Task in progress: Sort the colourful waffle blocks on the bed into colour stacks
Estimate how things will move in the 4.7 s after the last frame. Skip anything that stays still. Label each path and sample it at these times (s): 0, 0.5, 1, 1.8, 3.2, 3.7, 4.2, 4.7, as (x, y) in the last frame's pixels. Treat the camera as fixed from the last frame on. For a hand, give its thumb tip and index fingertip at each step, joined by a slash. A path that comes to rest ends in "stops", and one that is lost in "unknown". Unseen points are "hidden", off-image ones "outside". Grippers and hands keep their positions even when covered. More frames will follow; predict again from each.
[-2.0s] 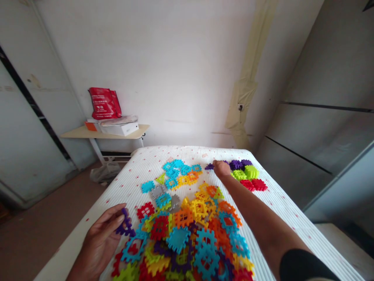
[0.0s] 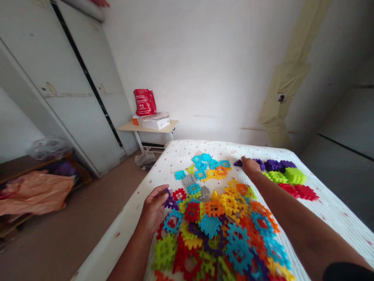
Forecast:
purple triangular waffle block: (171, 201) (188, 193) (193, 200) (241, 161) stops
purple open-frame waffle block: (214, 244) (214, 244) (214, 244) (214, 244) (215, 244) (217, 208) (226, 193) (231, 200)
left hand: (169, 195)/(167, 187) (180, 199)/(176, 198) (187, 208)/(188, 208) (183, 199)/(183, 196) (211, 250)/(212, 247) (207, 211)/(205, 208) (217, 195)/(211, 190) (213, 195)/(210, 203)
right hand: (244, 163)/(243, 161) (202, 181)/(203, 184) (201, 201)/(197, 199) (249, 161)/(246, 160) (232, 226)/(230, 233) (239, 217)/(231, 217) (235, 204)/(232, 193) (237, 209)/(228, 203)

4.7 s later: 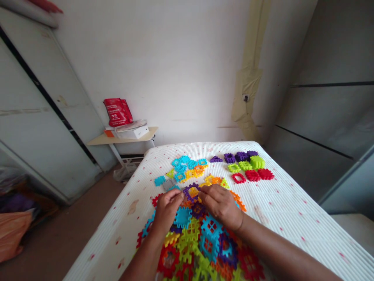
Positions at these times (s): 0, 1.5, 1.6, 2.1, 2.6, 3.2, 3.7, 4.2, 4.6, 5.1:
purple open-frame waffle block: (193, 192) (230, 154) stops
purple window waffle block: (199, 211) (199, 211) (199, 211) (200, 209) (199, 211) (189, 197) (187, 198) (188, 197) (230, 152) (246, 151)
left hand: (184, 193)/(183, 200) (179, 194)/(179, 194) (184, 199)/(186, 198) (195, 213)/(201, 207) (196, 221)/(198, 213) (182, 195)/(184, 197) (182, 193)/(183, 202) unknown
right hand: (204, 200)/(196, 197) (234, 157)/(228, 152) (234, 157)/(228, 152) (232, 157)/(225, 152) (214, 201)/(204, 192) (207, 193)/(201, 186) (192, 205)/(185, 191) (188, 209)/(185, 192) (228, 160)/(225, 151) (245, 156)/(240, 150)

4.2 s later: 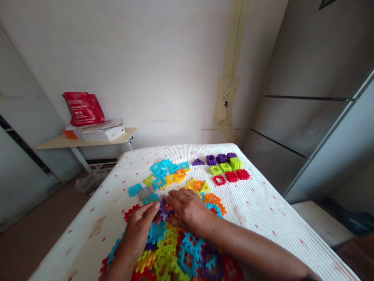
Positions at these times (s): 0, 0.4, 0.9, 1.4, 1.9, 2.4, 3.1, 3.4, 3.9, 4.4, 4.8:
purple window waffle block: (166, 208) (211, 156) (226, 153) (223, 157) (223, 157) (223, 157) (223, 157) (223, 157) (223, 157) (223, 157) hidden
purple window waffle block: hidden (150, 245) (150, 245) (150, 245) (150, 245) (149, 246) (154, 224) (160, 210) (162, 205) (169, 213) (212, 158)
right hand: (166, 221)/(163, 201) (210, 163)/(206, 154) (225, 158)/(221, 152) (221, 158)/(219, 151) (210, 180)/(205, 174) (198, 192)/(192, 185) (197, 193)/(191, 186) (191, 198)/(185, 192) (171, 211)/(168, 208) (170, 230)/(163, 213) (215, 162)/(208, 154)

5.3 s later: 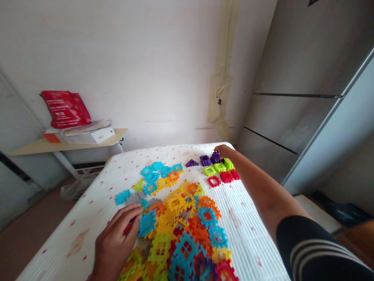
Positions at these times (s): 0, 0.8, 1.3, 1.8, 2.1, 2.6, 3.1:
purple open-frame waffle block: (204, 270) (204, 270) (204, 270) (206, 272) (203, 261) (202, 246) (201, 233)
pile of mixed-colour waffle blocks: (171, 234) (171, 234) (171, 234) (170, 254) (168, 249) (164, 227) (167, 232)
left hand: (139, 219)/(142, 212) (137, 217)/(142, 213) (114, 217)/(117, 210) outside outside (153, 276)/(145, 244) (144, 249)/(157, 220)
right hand: (222, 157)/(215, 152) (220, 149)/(213, 146) (214, 194)/(210, 191) outside outside (175, 260)/(167, 232) (209, 223)/(209, 220)

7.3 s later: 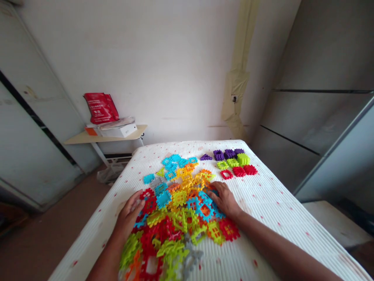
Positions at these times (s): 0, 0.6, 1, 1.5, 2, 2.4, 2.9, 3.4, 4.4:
pile of mixed-colour waffle blocks: (181, 210) (178, 213) (179, 215) (177, 217) (174, 215) (176, 215) (177, 216) (176, 215) (179, 216)
left hand: (144, 201)/(142, 192) (139, 199)/(139, 190) (135, 201)/(135, 193) (132, 206)/(134, 202) (142, 208)/(144, 203) (143, 208)/(144, 200) (146, 209)/(145, 198) (146, 210)/(145, 200) (148, 208)/(147, 200)
right hand: (209, 191)/(209, 186) (198, 181)/(197, 180) (209, 181)/(208, 181) (219, 216)/(216, 206) (197, 234)/(189, 212) (180, 203)/(176, 193) (204, 179)/(197, 181) (184, 208)/(184, 206) (210, 176)/(208, 177)

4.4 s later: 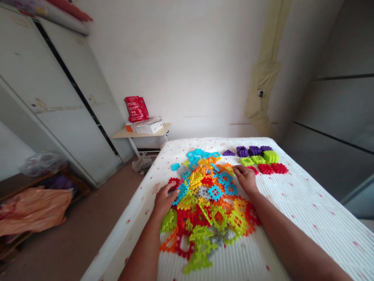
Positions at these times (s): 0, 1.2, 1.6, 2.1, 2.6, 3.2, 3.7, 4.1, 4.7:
red window waffle block: hidden (205, 177) (225, 181) (268, 190) (271, 179) (270, 167) stops
left hand: (178, 190)/(176, 184) (196, 184)/(197, 179) (213, 189)/(216, 181) (161, 177)/(159, 175) (164, 178)/(162, 177) (165, 178)/(163, 177) (168, 179)/(167, 177) (197, 184)/(200, 185) (208, 181)/(208, 184)
right hand: (234, 169)/(231, 171) (219, 178)/(216, 175) (230, 180)/(229, 175) (275, 190)/(274, 186) (272, 185)/(274, 181) (266, 170)/(269, 169) (264, 169)/(268, 166) unknown

